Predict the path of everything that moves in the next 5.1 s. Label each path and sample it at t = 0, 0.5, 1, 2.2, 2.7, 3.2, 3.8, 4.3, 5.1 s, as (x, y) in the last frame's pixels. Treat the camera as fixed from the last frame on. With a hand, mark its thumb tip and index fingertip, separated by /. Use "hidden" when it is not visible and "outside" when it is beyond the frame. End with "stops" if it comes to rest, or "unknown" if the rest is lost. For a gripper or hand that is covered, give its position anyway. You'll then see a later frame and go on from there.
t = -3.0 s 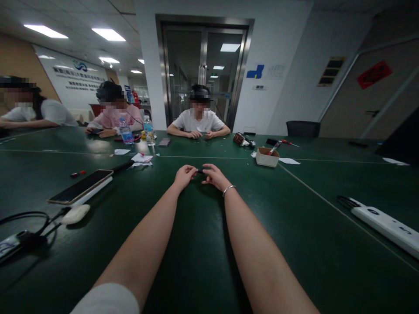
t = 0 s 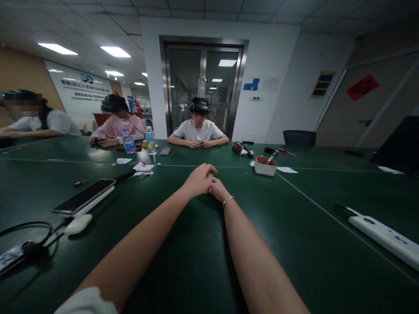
left hand: (212, 176)/(217, 174) (193, 185)/(195, 177) (201, 186)/(201, 181) (199, 183)/(198, 181) stops

